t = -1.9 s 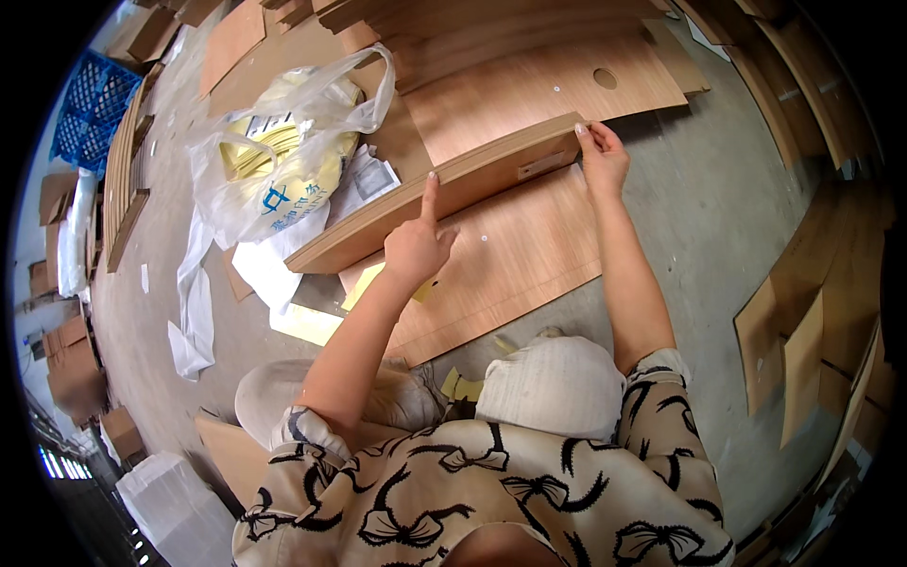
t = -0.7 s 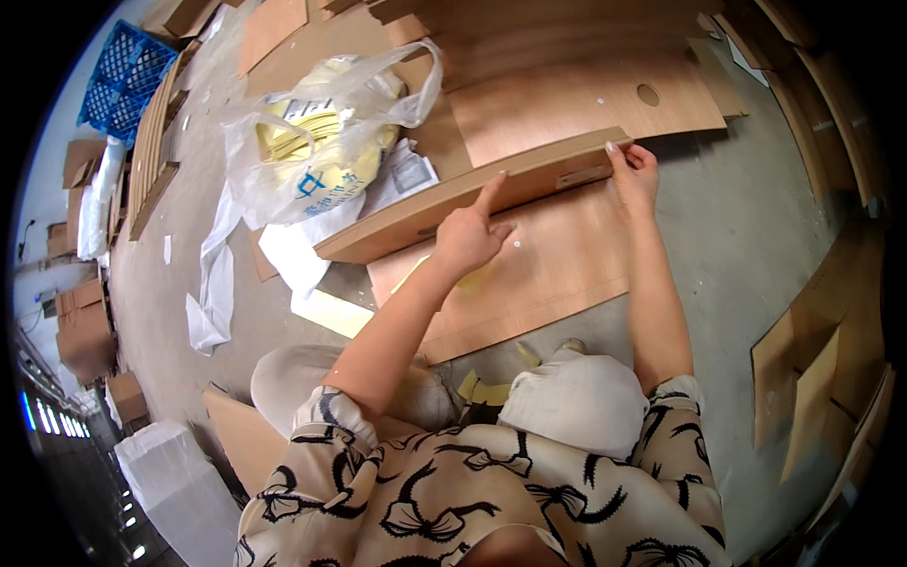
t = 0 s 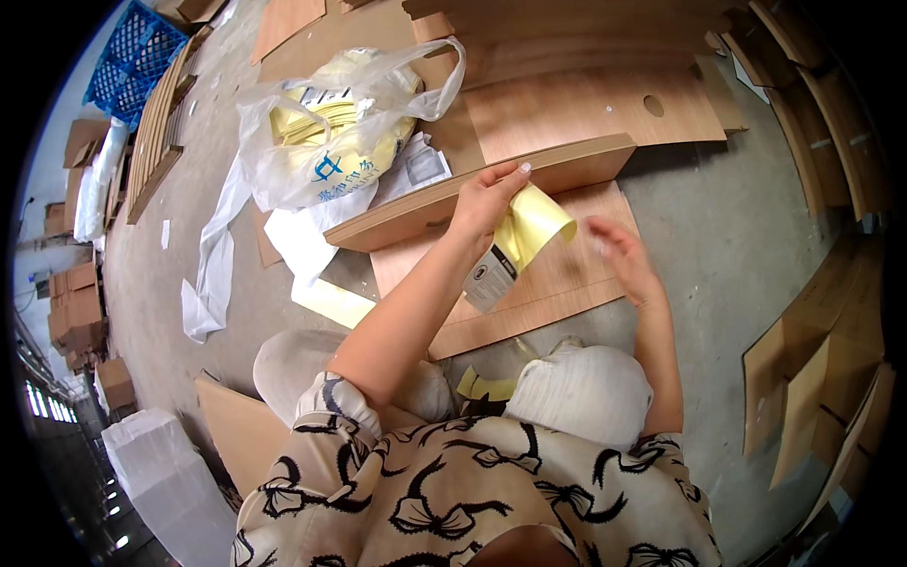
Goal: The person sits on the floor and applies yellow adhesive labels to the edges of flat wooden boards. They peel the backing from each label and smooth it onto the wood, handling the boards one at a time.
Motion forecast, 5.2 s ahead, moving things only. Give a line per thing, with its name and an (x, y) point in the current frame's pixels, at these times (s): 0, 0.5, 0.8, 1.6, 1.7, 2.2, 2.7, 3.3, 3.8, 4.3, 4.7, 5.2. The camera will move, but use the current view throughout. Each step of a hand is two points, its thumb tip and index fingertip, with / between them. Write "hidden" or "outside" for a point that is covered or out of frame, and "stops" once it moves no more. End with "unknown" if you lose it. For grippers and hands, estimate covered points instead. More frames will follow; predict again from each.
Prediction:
thin wooden board with hole: (446, 206) (446, 206) (446, 206) (446, 206) (446, 206) (446, 206) (446, 206) (446, 206) (499, 187) (476, 210) (488, 260) (502, 268)
yellow label backing strip: (524, 234) (571, 244) (554, 225) (357, 309) (349, 311) stops
white warning label: (489, 279) (567, 288) (552, 270) (560, 254) (561, 253) (581, 203) (571, 187) (559, 189) (577, 183) hidden hidden hidden
left hand: (531, 174)/(526, 172) (556, 275)/(573, 230) (544, 270)/(563, 246) (390, 286)/(384, 273) (478, 265)/(471, 252) (560, 211)/(554, 207) (561, 192)/(554, 192) (528, 191)/(521, 201) (464, 187)/(467, 211) (478, 201)/(486, 231) (345, 95)/(354, 106) (333, 113)/(332, 102)
right hand: (597, 250)/(596, 223) (590, 215)/(577, 217) (572, 257)/(573, 248) (572, 245)/(574, 236) (571, 246)/(571, 235) (610, 214)/(615, 209) (585, 193)/(585, 190) (564, 192)/(569, 192) (618, 174)/(626, 171) (616, 160)/(629, 163) (633, 246)/(646, 241) (644, 284)/(656, 276)

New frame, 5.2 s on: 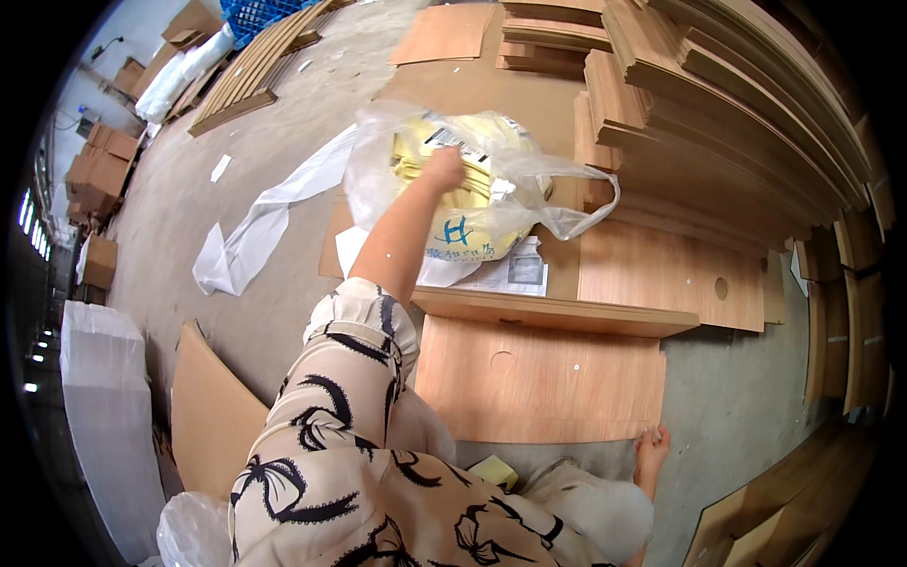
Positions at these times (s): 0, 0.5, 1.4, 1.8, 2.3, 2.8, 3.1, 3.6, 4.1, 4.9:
yellow label backing strip: hidden (451, 149) (436, 187) (395, 202) (405, 212) (400, 217) (395, 217) (445, 208) (619, 356) (597, 414)
white warning label: hidden hidden hidden hidden hidden hidden hidden hidden (646, 286) (606, 384)
left hand: (458, 167)/(462, 155) (435, 146)/(424, 147) (403, 179)/(392, 192) (391, 215)/(392, 222) (398, 250)/(394, 233) (390, 249)/(394, 237) (375, 249)/(377, 240) (468, 243)/(475, 208) (616, 341)/(630, 273) (606, 393)/(638, 344)
right hand: (646, 432)/(658, 427) (622, 483)/(627, 477) (622, 345)/(623, 333) (403, 240)/(403, 211) (403, 255)/(397, 230) (400, 253)/(394, 235) (432, 217)/(435, 220) (480, 256)/(481, 237) (667, 333)/(682, 303) (622, 389)/(626, 386)

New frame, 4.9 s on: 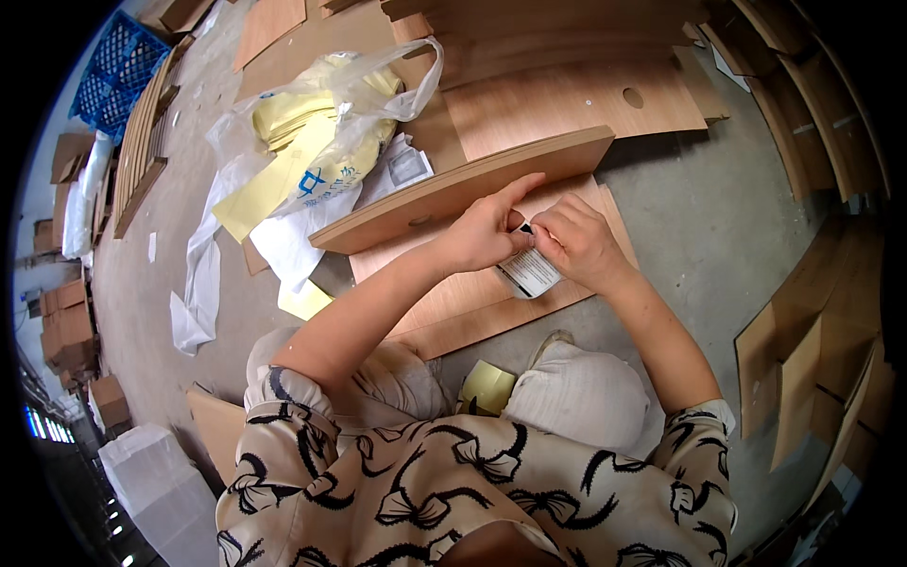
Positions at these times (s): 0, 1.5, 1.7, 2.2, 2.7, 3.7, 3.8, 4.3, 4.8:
thin wooden board with hole: (453, 196) (453, 196) (453, 196) (453, 196) (453, 196) (484, 182) (484, 182) (480, 192) (504, 230)
yellow label backing strip: (527, 269) (523, 297) (526, 276) (537, 254) (541, 248) (437, 231) (437, 231) (444, 267) (470, 272)
white warning label: (524, 234) (545, 202) (557, 186) (562, 170) (554, 171) (570, 171) (570, 171) (570, 171) hidden
left hand: (526, 243)/(537, 177) (532, 274)/(536, 232) (543, 258)/(551, 216) (550, 224)/(544, 184) (539, 227)/(531, 179) (416, 219)/(434, 188) (418, 218)/(434, 188) (460, 237)/(471, 172) (475, 239)/(494, 187)
right hand: (541, 231)/(541, 225) (572, 203)/(567, 196) (576, 186)/(574, 180) (578, 170)/(585, 166) (569, 171)/(572, 172) (609, 140)/(611, 139) (608, 140)/(611, 140) (610, 145)/(611, 143) (620, 188)/(617, 190)

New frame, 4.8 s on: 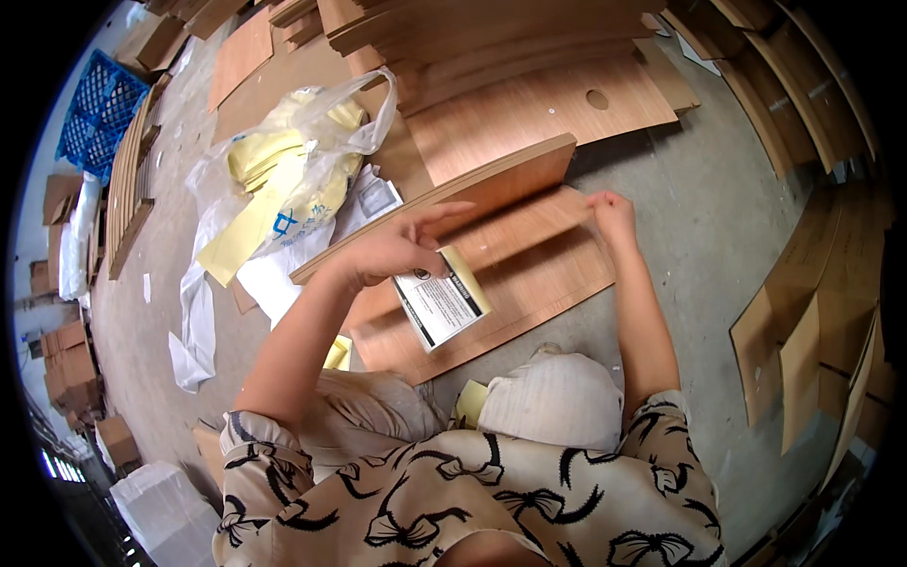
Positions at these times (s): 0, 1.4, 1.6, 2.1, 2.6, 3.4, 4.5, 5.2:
thin wooden board with hole: (482, 248) (495, 291) stops
yellow label backing strip: (442, 298) (498, 247) (487, 247) (464, 300) (500, 264) (502, 259) (504, 259) (438, 290)
white warning label: hidden (497, 248) (480, 260) (527, 218) (545, 184) (535, 178) (530, 179) (537, 177)
left hand: (442, 266)/(459, 211) (487, 204)/(509, 227) (465, 213)/(493, 231) (508, 230)/(504, 217) (517, 200)/(512, 201) (516, 195)/(507, 207) (520, 195)/(509, 207) (440, 233)/(421, 204)
right hand: (592, 194)/(590, 196) (517, 252)/(514, 244) (513, 267)/(510, 259) (543, 219)/(537, 214) (558, 208)/(556, 201) (550, 194)/(547, 192) (540, 191)/(534, 189) (491, 221)/(489, 222)

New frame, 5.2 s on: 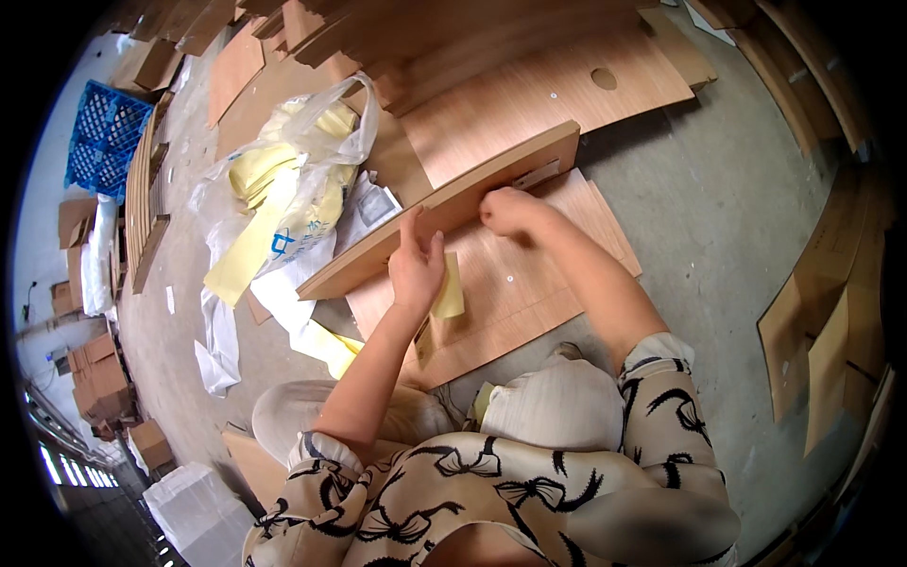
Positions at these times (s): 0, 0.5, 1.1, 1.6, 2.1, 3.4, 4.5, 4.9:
thin wooden board with hole: (442, 211) (449, 215) (447, 230) (459, 222) (495, 287) stops
yellow label backing strip: (445, 298) (400, 319) (406, 326) (443, 316) (490, 286) (470, 255) (521, 255) (527, 253)
white warning label: hidden hidden hidden hidden (486, 313) (508, 278) (543, 181) (532, 183)
left hand: (444, 237)/(422, 209) (446, 267)/(424, 212) (447, 279)/(436, 218) (450, 263)/(426, 204) (473, 207)/(470, 204) (462, 265)/(467, 256) (527, 194)/(519, 196) (523, 189)/(513, 203)
right hand: (500, 218)/(499, 219) (518, 201)/(519, 200) (526, 170)/(536, 184) (528, 171)/(539, 186) (512, 281)/(510, 260) (534, 271)/(536, 265) (553, 197)/(550, 193) (547, 183)/(546, 179)

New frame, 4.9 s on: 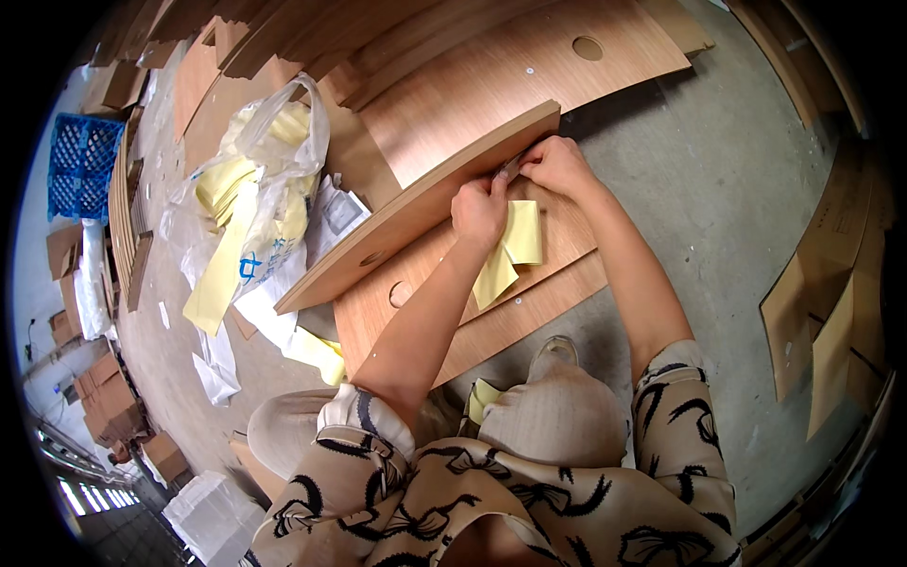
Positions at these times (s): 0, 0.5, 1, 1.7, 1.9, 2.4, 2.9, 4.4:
thin wooden board with hole: (421, 214) (421, 214) (421, 214) (429, 208) (472, 227) (464, 278) stops
yellow label backing strip: (510, 245) (485, 271) (410, 343) (402, 351) (414, 352) (468, 280) (480, 283) (328, 378)
white warning label: hidden hidden hidden hidden hidden (478, 312) (508, 310) (503, 269)
left hand: (501, 177)/(491, 191) (488, 203)/(484, 178) (423, 260)/(388, 210) (421, 264)/(388, 206) (435, 256)/(408, 213) (437, 183)/(454, 175) (451, 226)/(482, 219) (352, 327)/(345, 316)
right hand: (528, 166)/(526, 162) (526, 173)/(526, 168) (555, 144)/(561, 139) (537, 128)/(565, 115) (568, 170)/(596, 148) (508, 253)/(505, 225) (541, 224)/(527, 212) (518, 254)/(518, 247)

